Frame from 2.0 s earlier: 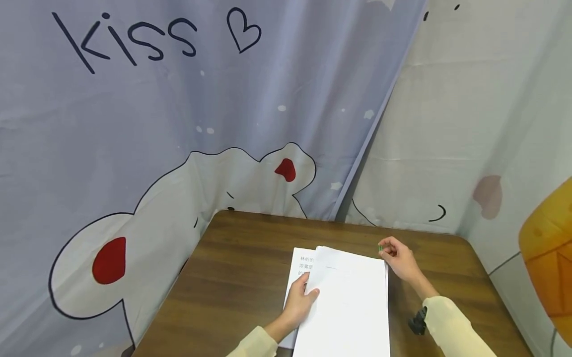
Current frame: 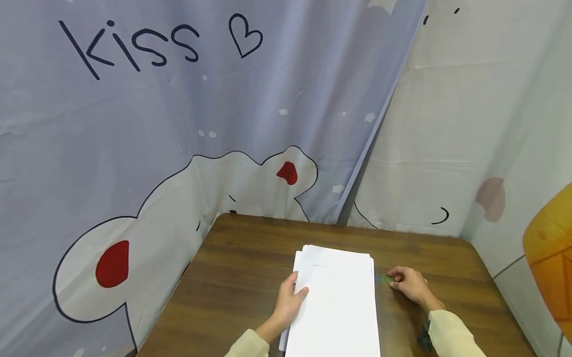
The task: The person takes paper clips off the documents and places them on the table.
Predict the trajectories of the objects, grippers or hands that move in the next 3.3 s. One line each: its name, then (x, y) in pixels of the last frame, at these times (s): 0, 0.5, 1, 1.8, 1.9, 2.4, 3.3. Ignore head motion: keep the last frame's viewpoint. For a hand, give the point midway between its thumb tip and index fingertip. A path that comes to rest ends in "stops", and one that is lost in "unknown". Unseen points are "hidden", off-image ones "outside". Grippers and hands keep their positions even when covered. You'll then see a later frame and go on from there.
stack of white printed documents: (335, 303) (330, 301) (312, 296) (271, 286) (267, 285) (250, 286) (247, 290)
left hand: (305, 279) (301, 276) (284, 270) (249, 260) (245, 260) (231, 261) (227, 264)

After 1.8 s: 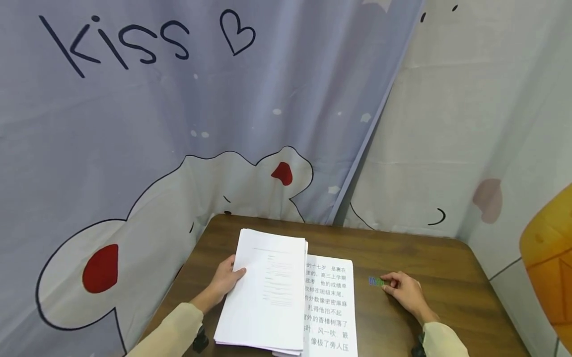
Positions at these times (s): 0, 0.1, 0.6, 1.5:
stack of white printed documents: (265, 289) (261, 288) (244, 289) (241, 293)
left hand: (242, 262) (239, 262) (225, 264) (221, 267)

